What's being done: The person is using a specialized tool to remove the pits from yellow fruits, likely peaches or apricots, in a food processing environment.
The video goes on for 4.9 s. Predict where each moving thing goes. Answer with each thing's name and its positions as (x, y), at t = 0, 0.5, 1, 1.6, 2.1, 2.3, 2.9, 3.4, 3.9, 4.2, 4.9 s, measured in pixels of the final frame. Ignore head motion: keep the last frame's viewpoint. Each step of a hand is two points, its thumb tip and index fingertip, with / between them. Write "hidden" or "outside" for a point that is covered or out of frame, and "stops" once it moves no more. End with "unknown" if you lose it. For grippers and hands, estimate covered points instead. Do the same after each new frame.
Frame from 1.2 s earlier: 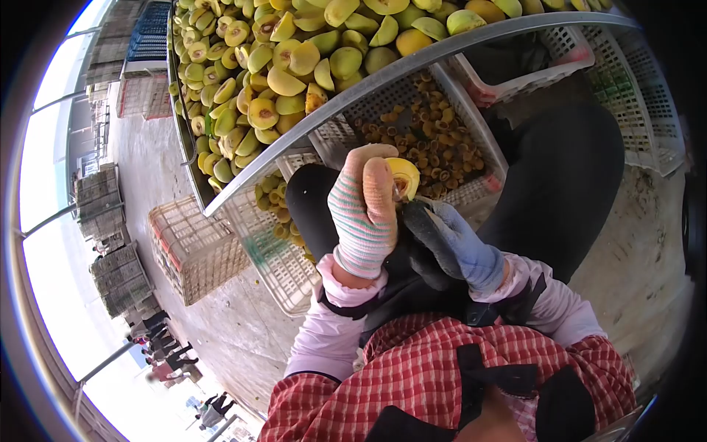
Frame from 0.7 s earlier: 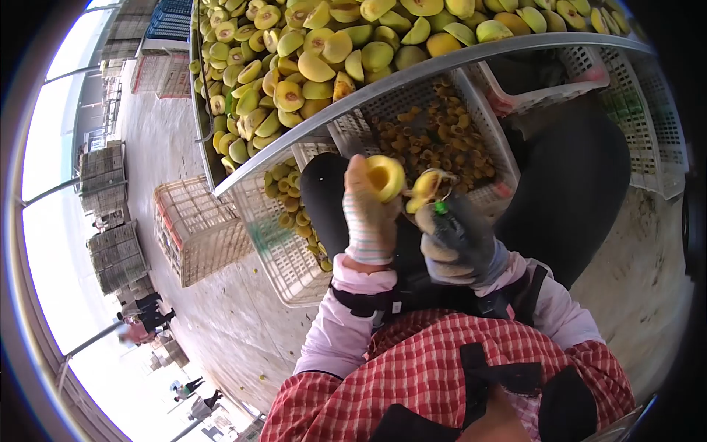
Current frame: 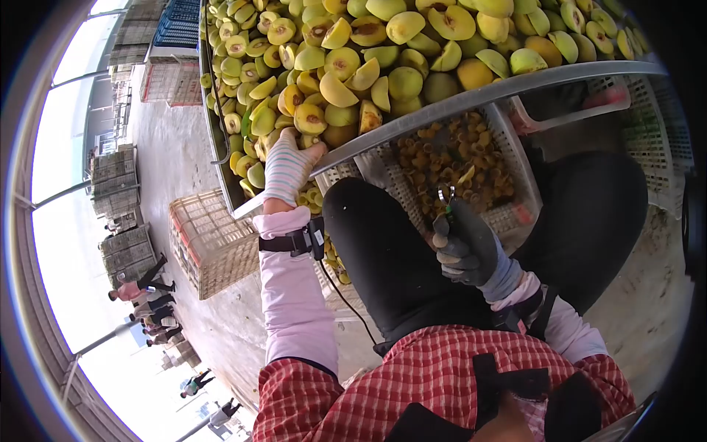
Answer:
green-handled metal pitting tool: (449, 207) (441, 204) (457, 226) (466, 240) (471, 234) (475, 236) (466, 255) (478, 212) (462, 185) (435, 214) (454, 239)
yellow peach half: (289, 139) (421, 184) (446, 204) (455, 216) (455, 207) (460, 210) (461, 225) hidden hidden hidden hidden
yellow peach half: hidden (286, 144) (286, 144) (286, 144) (286, 144) (286, 144) (286, 144) (286, 144) (330, 149) (415, 197) (440, 213)
left hand: (321, 144)/(295, 133) (405, 181)/(404, 161) (429, 197)/(430, 181) (438, 209)/(437, 189) (439, 205)/(434, 183) (445, 207)/(440, 183) (440, 209)/(461, 205) (293, 223)/(278, 223) (331, 150)/(329, 130) (390, 177)/(412, 167) (430, 202)/(446, 185)
right hand: (460, 204)/(447, 231) (439, 223)/(435, 197) (459, 233)/(442, 228) (469, 254)/(456, 242) (467, 258)/(460, 237) (474, 258)/(459, 244) (476, 243)/(464, 283) (488, 209)/(462, 232) (463, 199)/(445, 204) (433, 230)/(437, 205) (465, 260)/(441, 253)

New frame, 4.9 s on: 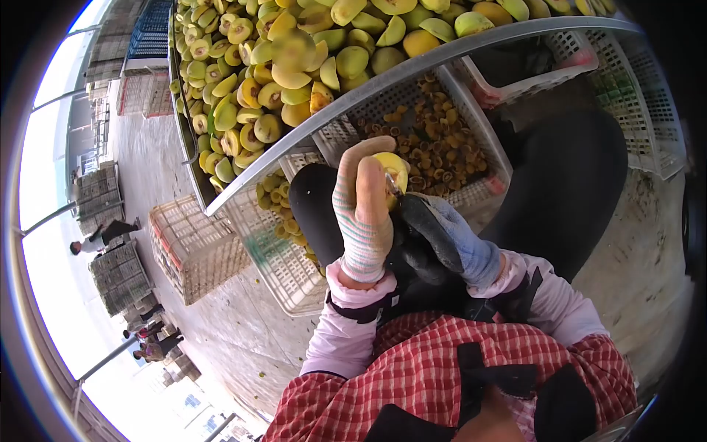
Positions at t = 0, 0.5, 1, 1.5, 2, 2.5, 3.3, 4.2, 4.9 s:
green-handled metal pitting tool: (401, 197) (447, 193) (404, 162) (399, 175) (420, 195) (423, 202) (420, 214) (402, 188) (396, 184)
yellow peach half: (388, 176) (361, 188) hidden hidden hidden hidden hidden hidden hidden
yellow peach half: (267, 128) (267, 128) (260, 116) (374, 152) (401, 172) (409, 181) (414, 187) hidden hidden
yellow peach half: hidden hidden hidden (247, 136) (247, 136) (247, 136) (247, 136) (288, 129) (373, 167)
peach pit with yellow flesh: hidden hidden hidden (381, 158) (406, 178) (415, 189) (412, 194) (392, 170) hidden
left hand: (366, 158)/(387, 144) (324, 175)/(352, 166) (277, 121)/(258, 110) (351, 157)/(370, 134) (382, 161)/(394, 147) (410, 167)/(418, 161) (379, 164)/(419, 170) (299, 127)/(277, 114) (349, 151)/(370, 145)
right hand: (415, 216)/(390, 213) (453, 181)/(442, 222) (412, 166)/(391, 186) (403, 195)/(396, 161) (420, 216)/(408, 184) (433, 202)/(417, 240) (434, 200)/(423, 234) (399, 183)/(373, 205) (394, 199)/(394, 176)

